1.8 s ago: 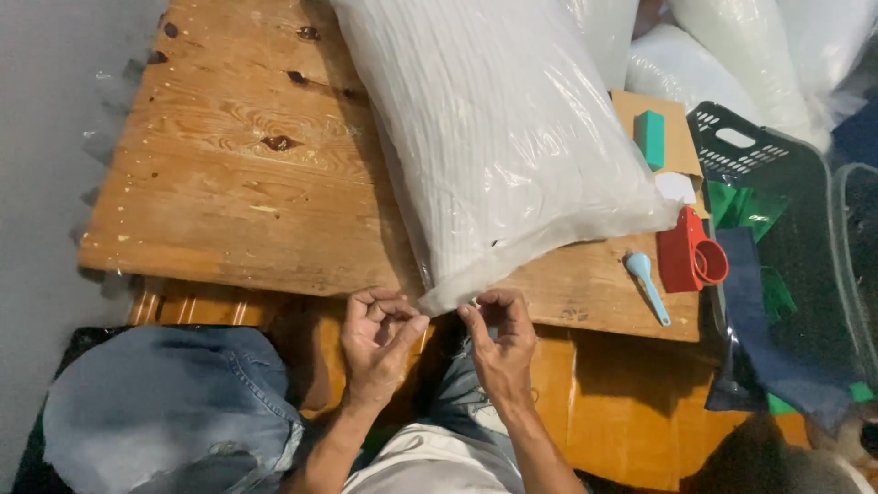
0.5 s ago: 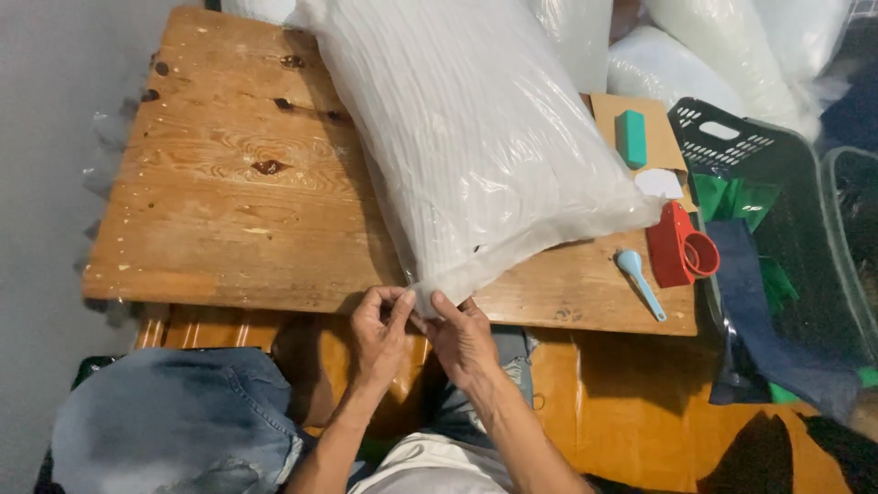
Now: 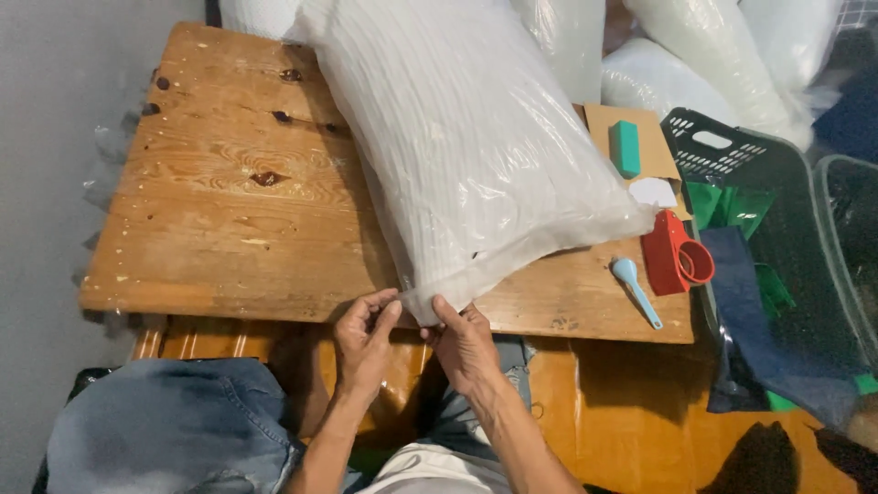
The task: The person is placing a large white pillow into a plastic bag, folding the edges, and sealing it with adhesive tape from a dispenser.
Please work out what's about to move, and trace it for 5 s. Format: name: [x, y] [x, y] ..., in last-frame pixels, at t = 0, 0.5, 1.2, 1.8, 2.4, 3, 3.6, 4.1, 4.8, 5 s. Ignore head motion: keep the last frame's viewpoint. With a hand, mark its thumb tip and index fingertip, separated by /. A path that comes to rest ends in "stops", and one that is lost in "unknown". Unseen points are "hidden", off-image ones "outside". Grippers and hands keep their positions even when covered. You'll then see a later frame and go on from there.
white pillow in clear plastic bag: [460, 137] [459, 131] [455, 134] [453, 133] [437, 137] [426, 133] [414, 128] [427, 129] [433, 127] [430, 117]
left hand: [397, 303]/[393, 291] [401, 299]/[394, 286] [414, 294]/[399, 277] [428, 289]/[431, 301] [400, 286]/[384, 278] [353, 269]/[335, 254] [285, 226]/[262, 216] [301, 243]/[294, 246] [317, 235]/[301, 221] [307, 227]/[290, 216]
right hand: [432, 296]/[435, 290] [438, 300]/[439, 294] [437, 301]/[434, 297] [430, 303]/[429, 307] [475, 309]/[478, 310] [593, 260]/[622, 247] [544, 278]/[544, 281] [550, 286]/[567, 270] [532, 274]/[568, 265] [528, 272]/[571, 267]

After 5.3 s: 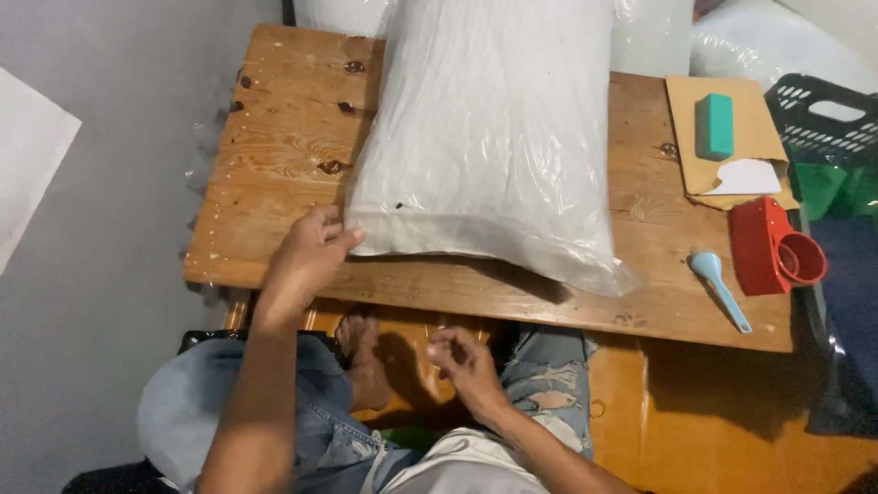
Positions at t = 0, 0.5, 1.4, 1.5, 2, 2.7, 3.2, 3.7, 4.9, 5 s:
piece of clear tape: hidden hidden [344, 288] [376, 286] [487, 303] [668, 328] [699, 306] [679, 287] [598, 281] [598, 282]
left hand: [360, 229]/[343, 213] [345, 216]/[316, 189] [322, 217]/[342, 215] [361, 238]/[380, 232] [473, 262]/[457, 240] [661, 328]/[650, 282] [617, 272]/[656, 236] [616, 265]/[642, 242] [595, 307]/[612, 289] [600, 302]/[622, 288]
right hand: [433, 346]/[434, 341] [346, 316]/[351, 310] [349, 312]/[354, 306] [384, 308]/[388, 306] [505, 313]/[510, 289] [679, 342]/[697, 332] [716, 316]/[750, 289] [690, 294]/[724, 271] [610, 279]/[638, 271] [618, 280]/[641, 273]

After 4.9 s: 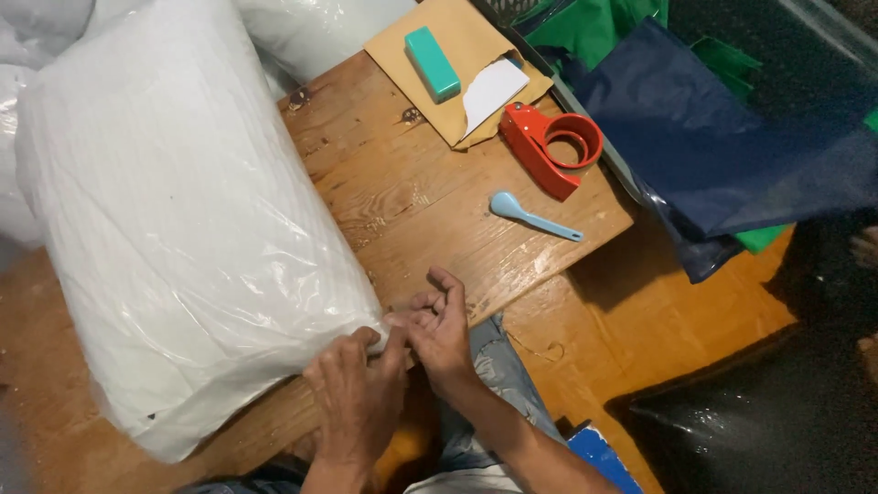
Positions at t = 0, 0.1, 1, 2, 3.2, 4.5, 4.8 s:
white pillow in clear plastic bag: [185, 226] [184, 222] [200, 238] [188, 175] [286, 204] [184, 252] [186, 259]
left hand: [397, 356]/[397, 329] [392, 353]/[399, 328] [387, 344]/[393, 326] [77, 373]/[96, 325] [219, 358]/[255, 345] [384, 364]/[382, 350] [378, 365]/[365, 366]
right hand: [393, 318]/[431, 273] [402, 312]/[437, 272] [418, 294]/[441, 262] [12, 187]/[96, 9] [319, 216]/[375, 169] [427, 414]/[441, 373] [410, 420]/[384, 439]

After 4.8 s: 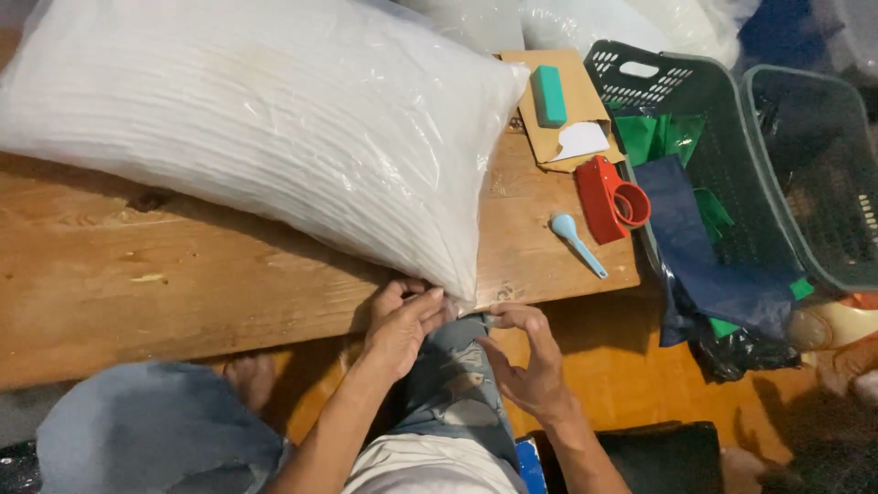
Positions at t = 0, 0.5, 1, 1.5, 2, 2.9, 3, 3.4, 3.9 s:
white pillow in clear plastic bag: [288, 123] [276, 120] [274, 107] [266, 104] [274, 121] [253, 113] [251, 114] [257, 111] [280, 102]
left hand: [440, 293]/[422, 290] [436, 291]/[439, 280] [448, 255]/[451, 245] [451, 285]/[449, 271] [453, 288]/[448, 292] [441, 277]/[448, 276] [442, 285]/[445, 279] [451, 281]/[445, 280] [458, 284]/[449, 288]
right hand: [484, 337]/[528, 318] [462, 317]/[474, 315] [464, 300]/[506, 276] [467, 277]/[543, 226] [488, 313]/[545, 270] [457, 275]/[441, 241] [459, 273]/[442, 241] [466, 276]/[498, 230] [466, 286]/[471, 277]

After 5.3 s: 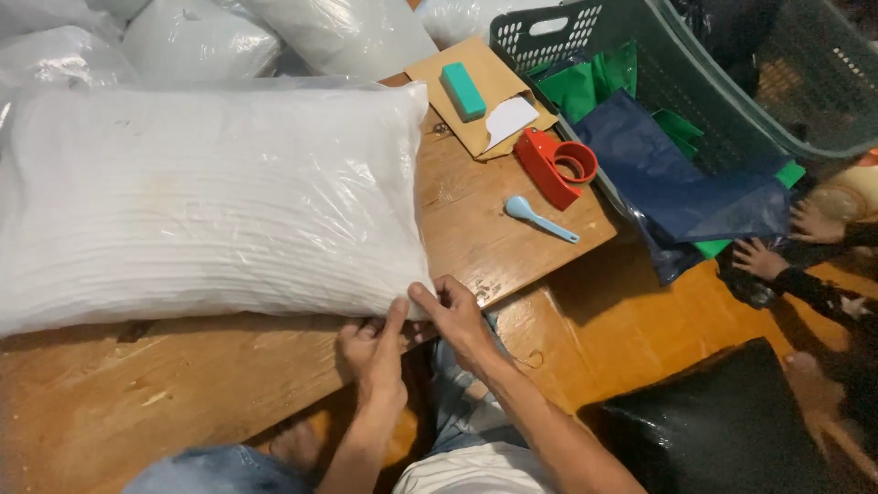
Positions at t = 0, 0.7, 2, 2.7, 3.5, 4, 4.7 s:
white pillow in clear plastic bag: [219, 206] [218, 205] [210, 208] [204, 207] [217, 194] [260, 224] [254, 216]
left hand: [404, 300]/[383, 309] [418, 296]/[402, 305] [402, 299]/[391, 307] [402, 298]/[388, 304] [88, 304]/[93, 321] [187, 367]/[175, 369] [174, 323]/[173, 317]
right hand: [414, 285]/[428, 303] [416, 291]/[423, 303] [410, 299]/[417, 306] [413, 299]/[420, 305] [430, 176]/[471, 155] [343, 244]/[374, 180] [310, 265]/[300, 241]

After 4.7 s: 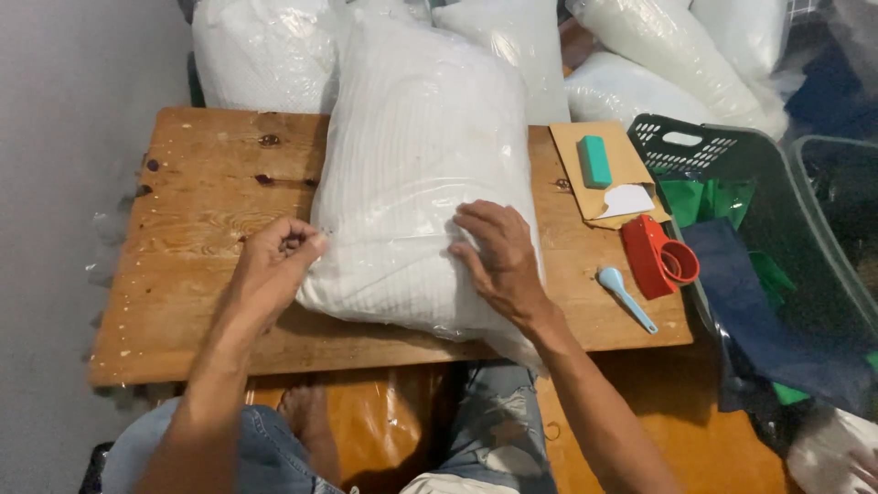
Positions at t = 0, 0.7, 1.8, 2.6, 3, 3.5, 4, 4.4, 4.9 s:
white pillow in clear plastic bag: [428, 185] [427, 185] [421, 184] [414, 183] [422, 182] [414, 181] stops
left hand: [323, 241]/[320, 237] [316, 262]/[314, 239] [309, 239]/[312, 244] [300, 235]/[301, 238] [307, 238]/[309, 239] [313, 269]/[325, 250] [307, 258]/[289, 248] [331, 274]/[305, 249] [311, 245]/[279, 244]
right hand: [455, 242]/[456, 220] [456, 239]/[459, 243] [396, 263]/[408, 225] [384, 274]/[382, 241] [329, 297]/[324, 271] [332, 245]/[348, 233] [357, 240]/[360, 219] [366, 250]/[366, 229] [370, 258]/[355, 264]

